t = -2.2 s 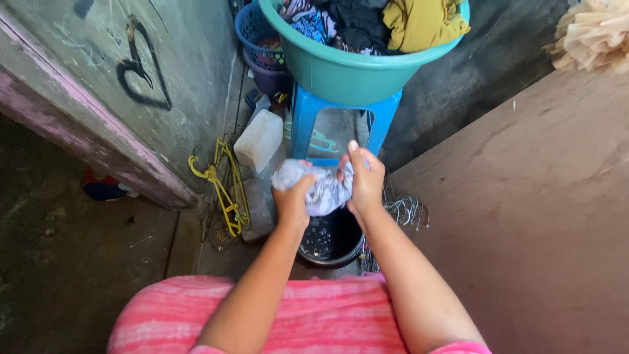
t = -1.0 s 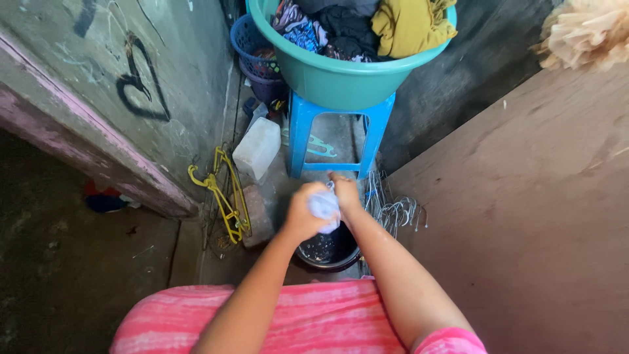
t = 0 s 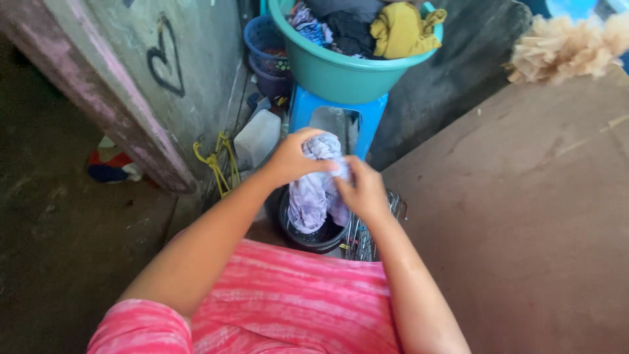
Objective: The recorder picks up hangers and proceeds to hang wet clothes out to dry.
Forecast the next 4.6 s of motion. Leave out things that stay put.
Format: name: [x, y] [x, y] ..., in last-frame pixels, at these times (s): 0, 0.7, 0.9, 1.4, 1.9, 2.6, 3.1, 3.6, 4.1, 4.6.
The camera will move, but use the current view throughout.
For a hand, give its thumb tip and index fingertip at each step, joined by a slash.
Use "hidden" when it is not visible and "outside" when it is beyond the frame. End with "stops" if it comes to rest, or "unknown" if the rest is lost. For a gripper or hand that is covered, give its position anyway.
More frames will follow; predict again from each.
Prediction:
white and lavender patterned cloth: [316, 182] [446, 193] [576, 233] outside outside stops
mustard yellow garment: [405, 31] [405, 31] [405, 31] [405, 31] [405, 31] [398, 19] outside [338, 142] [314, 161] [324, 131]
left hand: [331, 165]/[333, 140] [457, 159]/[467, 132] [579, 233]/outside outside [402, 132]/[424, 80] [303, 93]/[308, 46] [311, 98]/[314, 48] [321, 146]/[315, 108] [249, 132]/[261, 103] [347, 13]/outside
right hand: [332, 179]/[341, 159] [490, 228]/[530, 219] [482, 230]/[550, 221] outside [543, 135]/outside [393, 31]/[406, 4] outside [405, 59]/[416, 20] [380, 172]/[375, 136] [354, 170]/[354, 140]

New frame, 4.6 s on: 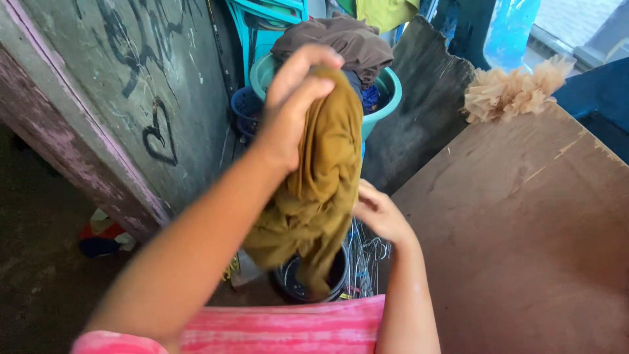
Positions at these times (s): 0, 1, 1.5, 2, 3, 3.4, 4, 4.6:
mustard yellow garment: [314, 182] [374, 148] [364, 177] [319, 182] [339, 190] [316, 189] [317, 189] [313, 258]
left hand: [322, 89]/[332, 69] [364, 217]/[342, 154] [269, 190]/[278, 186] [289, 138]/[308, 120] [299, 228]/[310, 197] [323, 163]/[319, 146] [265, 182]/[279, 169] [290, 210]/[317, 223]
right hand: [347, 214]/[343, 187] [408, 12]/outside [487, 95]/[490, 102] [331, 250]/[337, 173] [369, 126]/[397, 101] [345, 216]/[358, 172] [364, 194]/[366, 186] [305, 298]/[291, 290]

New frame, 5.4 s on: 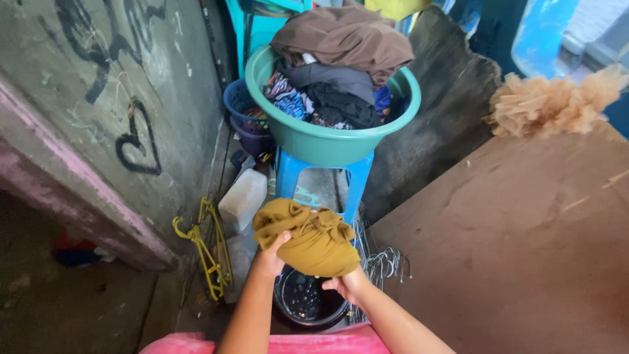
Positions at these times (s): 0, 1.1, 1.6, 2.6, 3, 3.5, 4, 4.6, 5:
mustard yellow garment: [310, 239] [298, 239] [315, 250] [327, 265] [338, 246] [312, 243] [324, 266] [315, 249] [322, 230]
left hand: [288, 233]/[294, 214] [285, 222]/[293, 209] [315, 224]/[326, 216] [327, 222]/[303, 198] [299, 233]/[319, 268] [288, 243]/[296, 226] [320, 276]/[325, 237] [305, 260]/[311, 225] [303, 231]/[301, 215]
right hand: [333, 250]/[323, 248] [299, 265]/[332, 222] [316, 291]/[309, 244] [340, 231]/[321, 205] [353, 221]/[358, 224] [347, 237]/[345, 240] [330, 230]/[321, 233] [331, 220]/[317, 226] [398, 275]/[373, 259]

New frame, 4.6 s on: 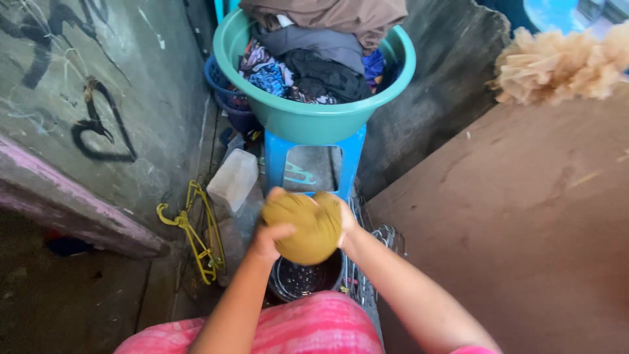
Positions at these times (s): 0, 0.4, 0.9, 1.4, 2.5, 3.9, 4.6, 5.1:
mustard yellow garment: [305, 226] [308, 203] outside hidden hidden hidden hidden hidden
left hand: [293, 238]/[299, 202] [287, 208]/[285, 191] outside/[564, 327] outside [252, 199]/[238, 169] [322, 250]/[324, 229] [302, 230]/[300, 213] [293, 230]/[292, 213]
right hand: [322, 195]/[307, 203] [389, 252]/[364, 235] outside unknown

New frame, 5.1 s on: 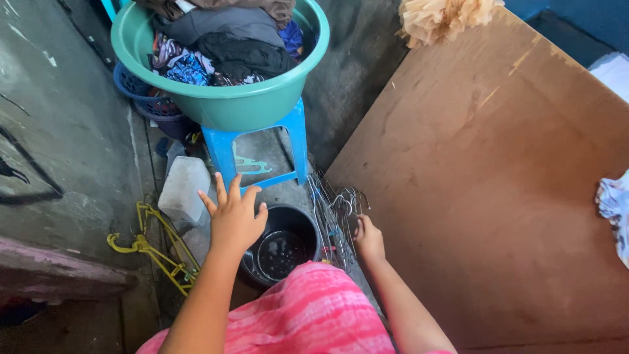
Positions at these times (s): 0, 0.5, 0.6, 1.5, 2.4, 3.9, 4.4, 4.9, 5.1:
mustard yellow garment: hidden hidden outside outside [239, 222] outside hidden hidden hidden
wire hanger: [349, 231] [403, 237] [430, 252] [345, 116] outside outside hidden hidden hidden
left hand: [262, 207]/[257, 192] [330, 227]/[328, 196] [345, 241]/[354, 201] [344, 224]/[362, 224] [104, 219]/[86, 218] outside unknown
right hand: [357, 220]/[356, 217] [426, 213]/[421, 201] [472, 203]/[462, 193] unknown

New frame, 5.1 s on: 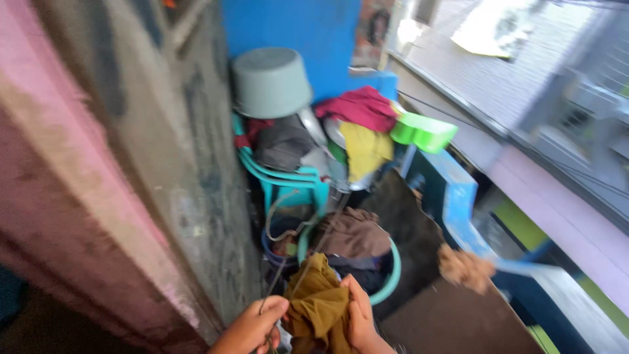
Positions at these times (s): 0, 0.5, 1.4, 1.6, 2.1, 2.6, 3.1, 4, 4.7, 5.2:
mustard yellow garment: [317, 307] outside outside outside outside outside outside outside outside outside
wire hanger: [300, 241] [323, 286] [387, 319] outside outside [351, 265] [337, 224] outside [251, 307] outside
left hand: [286, 304]/[289, 319] [287, 343]/[283, 345] outside outside outside outside [295, 318]/[294, 292] outside outside outside
right hand: [345, 295]/[341, 295] outside outside outside outside outside outside outside outside outside

